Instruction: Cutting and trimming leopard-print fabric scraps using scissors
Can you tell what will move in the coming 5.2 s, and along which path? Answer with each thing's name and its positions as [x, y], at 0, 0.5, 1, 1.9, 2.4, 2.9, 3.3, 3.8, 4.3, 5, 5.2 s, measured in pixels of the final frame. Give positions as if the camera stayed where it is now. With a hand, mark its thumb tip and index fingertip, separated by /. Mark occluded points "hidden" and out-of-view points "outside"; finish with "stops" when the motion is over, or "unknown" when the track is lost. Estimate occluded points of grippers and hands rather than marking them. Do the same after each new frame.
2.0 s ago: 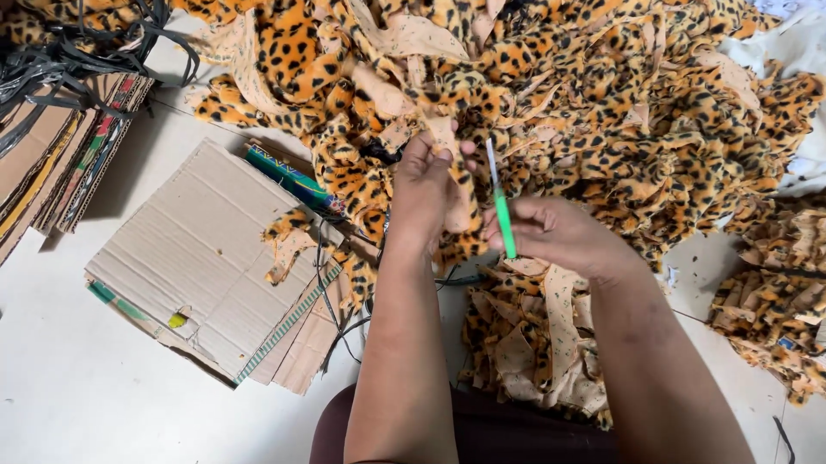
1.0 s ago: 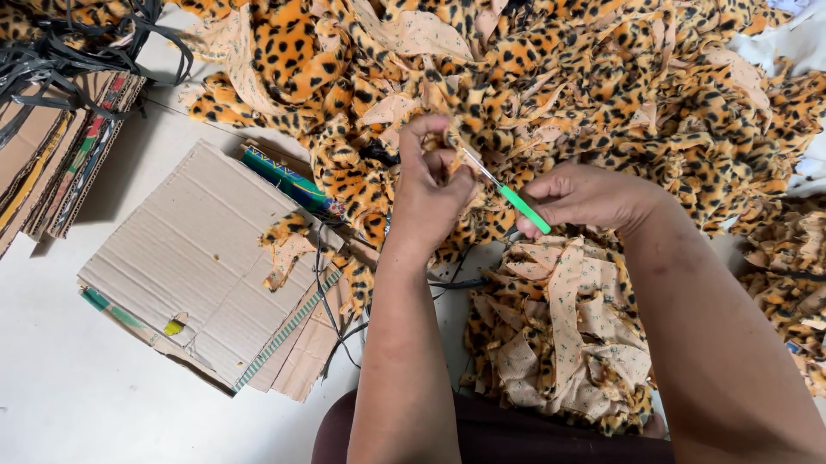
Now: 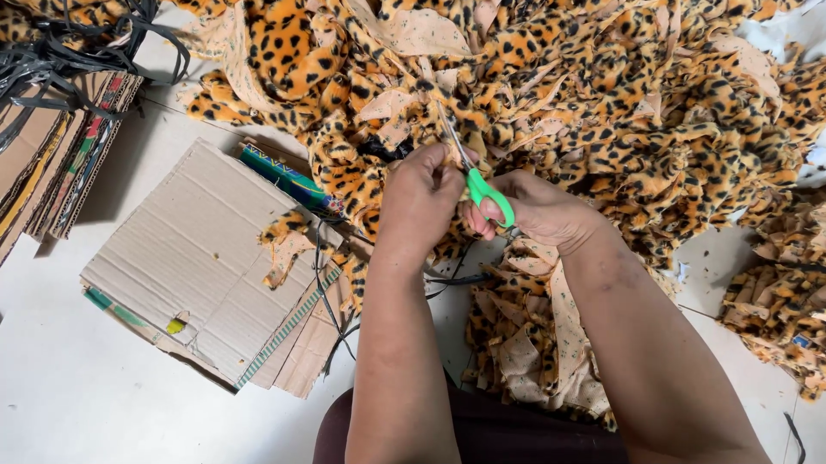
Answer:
green-handled scissors: [474, 177] [631, 134] outside outside outside [721, 346] [722, 327] [726, 337] [674, 347] [532, 211] [486, 116]
short leopard fabric scrap with beige backing: [454, 165] [505, 174] [713, 306] [766, 408] [773, 408] [648, 311] stops
left hand: [457, 174]/[463, 171] [508, 167]/[495, 113] [725, 372]/[724, 279] outside/[713, 416] [685, 331]/[721, 343] [641, 339]/[614, 331] [651, 385]/[620, 370] [648, 393]/[644, 364] [652, 369]/[663, 318] [410, 175]/[409, 132] [413, 168]/[412, 138]
right hand: [475, 206]/[475, 231] [582, 197]/[558, 146] [797, 327]/outside outside outside [696, 369]/[706, 358] [700, 351]/[726, 332] [706, 361]/[727, 349] [652, 354]/[654, 349] [495, 232]/[493, 205] [448, 147]/[450, 142]

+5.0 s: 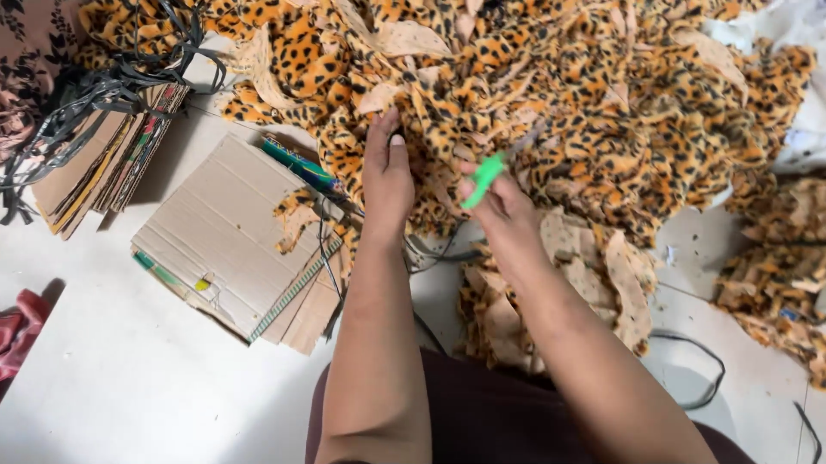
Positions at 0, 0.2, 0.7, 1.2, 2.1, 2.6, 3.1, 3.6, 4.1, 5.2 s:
green-handled scissors: [494, 168] [454, 92] [445, 29] [431, 134] [442, 154] [449, 109] [464, 201] [447, 204] [452, 185] [488, 222]
wide leopard fabric strip: hidden hidden [402, 64] [373, 78] [349, 113] [390, 98] [385, 128] [395, 126] [395, 129] [400, 139]
left hand: [393, 142]/[393, 109] [398, 140]/[399, 119] [373, 128]/[376, 103] [394, 116]/[429, 134] [372, 132]/[380, 128] [417, 148]/[429, 130] [374, 136]/[399, 135] [416, 137]/[418, 144] [415, 140]/[426, 148] [419, 144]/[433, 143]
right hand: [462, 184]/[465, 168] [423, 118]/[428, 118] [416, 57]/[416, 61] [415, 166]/[408, 142] [441, 181]/[444, 197] [432, 131]/[425, 151] [447, 226]/[447, 215] [462, 219]/[421, 254] [447, 202]/[432, 233] [468, 242]/[458, 259]

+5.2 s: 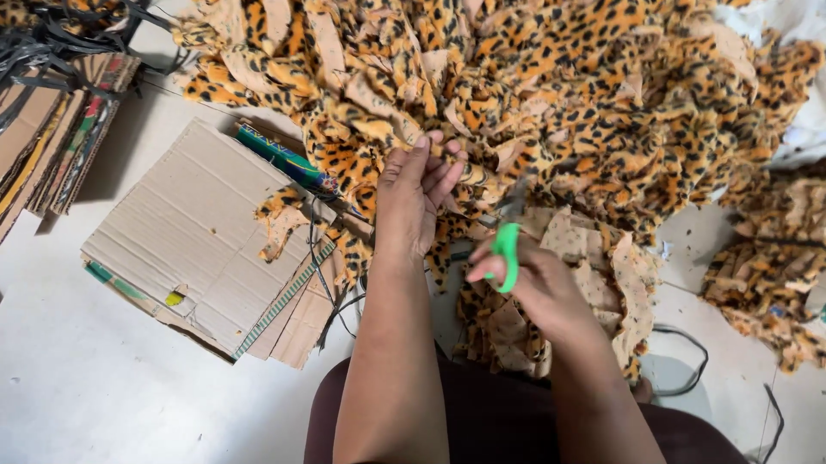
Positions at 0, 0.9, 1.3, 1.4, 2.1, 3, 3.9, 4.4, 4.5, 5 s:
green-handled scissors: [508, 235] [493, 193] [451, 227] [447, 225] [766, 337] [768, 370] [700, 315] [759, 335] [760, 337] [742, 333]
tapered leopard fabric scrap with beige backing: hidden hidden hidden hidden [753, 447] outside [697, 364] outside outside outside
left hand: [425, 140]/[439, 136] [373, 118]/[407, 110] [387, 135]/[413, 117] [401, 134]/[422, 121] [495, 265]/[495, 254] [714, 425]/[734, 389] [605, 324]/[584, 323] [645, 351]/[649, 366] [649, 358]/[648, 367] [654, 369]/[655, 355]
right hand: [489, 259]/[472, 272] [497, 205]/[452, 236] [432, 233]/[420, 231] [432, 233]/[428, 220] [775, 368]/[688, 342] [726, 381]/[755, 358] [671, 329]/[678, 318] [718, 347]/[753, 323] [721, 352]/[748, 330] [717, 342]/[697, 313]

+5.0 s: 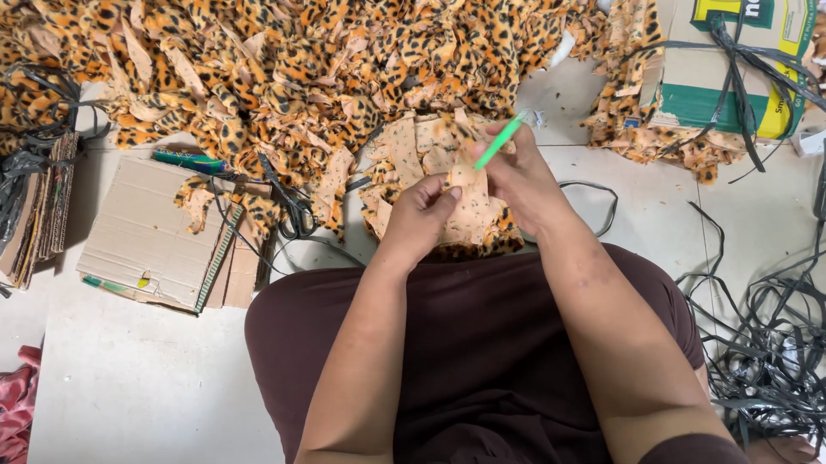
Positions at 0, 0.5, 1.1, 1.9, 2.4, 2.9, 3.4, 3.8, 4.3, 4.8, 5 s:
green-handled scissors: [508, 133] [469, 95] [428, 120] [441, 119] [443, 155] [431, 172] [450, 153] [435, 149] [411, 144] [443, 163] [436, 217]
tapered leopard fabric scrap with beige backing: [467, 187] [440, 163] [400, 166] [400, 166] [400, 166] [400, 166] hidden hidden hidden hidden hidden
long narrow leopard fabric strip: [332, 187] [332, 187] [332, 187] [332, 187] [342, 172] [343, 175] [337, 175] [410, 212] [377, 195] [372, 166] [379, 181]
black plastic tie strap: hidden [349, 184] [349, 184] [349, 184] [349, 184] [349, 184] [349, 184] [399, 175] [347, 202] [325, 188] [325, 188]
left hand: [458, 189]/[466, 182] [447, 209]/[439, 203] [433, 228]/[421, 227] [431, 225]/[418, 218] [350, 190]/[333, 187] [344, 196]/[333, 192] [381, 206]/[363, 192] [389, 199]/[414, 207] [325, 178]/[330, 178] [338, 167]/[384, 169] [333, 151]/[353, 136]
right hand: [475, 143]/[487, 136] [451, 126]/[467, 93] [427, 150]/[440, 119] [432, 138]/[437, 135] [416, 182]/[423, 166] [406, 196]/[409, 195] [427, 166]/[411, 168] [416, 179]/[414, 163] [383, 171]/[387, 153] [424, 206]/[407, 198] [424, 255]/[411, 240]

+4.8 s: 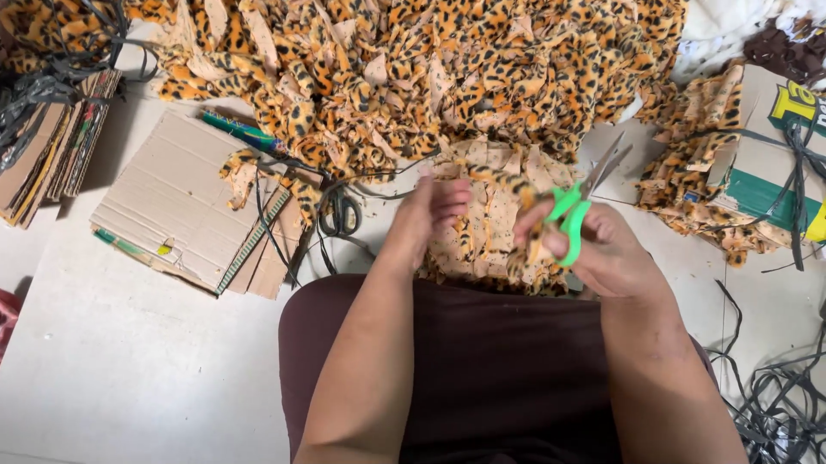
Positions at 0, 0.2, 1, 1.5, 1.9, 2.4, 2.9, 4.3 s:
green-handled scissors: [578, 200] [550, 251] [664, 185] [764, 184] [646, 189] [653, 189] [687, 201] [544, 167]
long narrow leopard fabric strip: [506, 187] [487, 199] [514, 182] [671, 212] [558, 212] [560, 197] [575, 225] [478, 196]
left hand: [425, 171]/[467, 182] [432, 155]/[448, 144] [320, 166]/[338, 151] [348, 161]/[323, 179] [519, 212]/[524, 205] [512, 224]/[530, 216] [561, 197]/[565, 192] [450, 197]/[435, 202]
right hand: [544, 238]/[524, 225] [529, 286]/[514, 267] [620, 201]/[618, 202] [708, 193]/[704, 203] [608, 209]/[587, 203] [609, 202]/[598, 196] [633, 208]/[628, 188] [528, 188]/[523, 182]

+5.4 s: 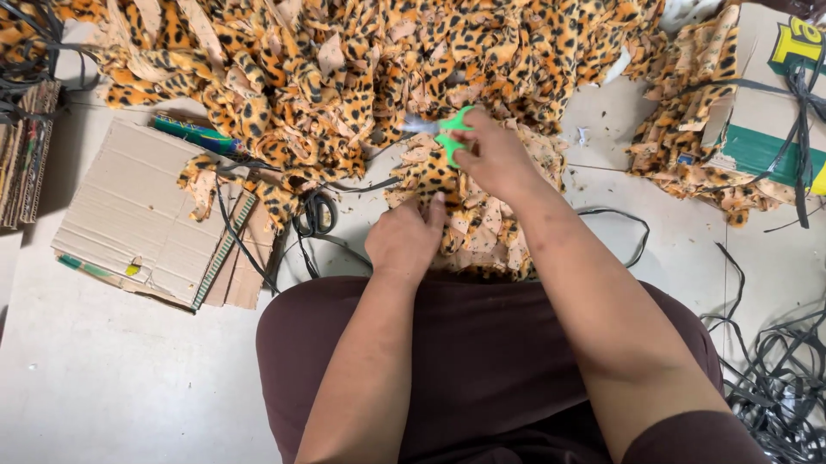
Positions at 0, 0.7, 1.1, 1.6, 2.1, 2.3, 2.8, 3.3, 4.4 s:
green-handled scissors: [443, 130] [489, 98] [379, 192] [461, 115] [572, 118] [528, 135] [526, 111] [511, 143] [462, 121]
long narrow leopard fabric strip: [432, 174] [423, 179] [423, 174] [424, 167] [442, 166] [442, 160] [442, 160] [442, 160] [430, 145]
left hand: [438, 194]/[422, 220] [445, 216]/[452, 212] [474, 251]/[455, 226] [474, 233]/[467, 221] [436, 194]/[426, 192] [430, 202]/[418, 193] [485, 241]/[462, 185] [477, 189]/[471, 164] [468, 219]/[442, 176]
right hand: [452, 159]/[451, 137] [487, 129]/[492, 104] [406, 207]/[390, 173] [462, 150]/[481, 119] [543, 136]/[560, 131] [515, 171]/[544, 141] [521, 139]/[530, 113] [519, 173]/[536, 139] [464, 152]/[472, 123]

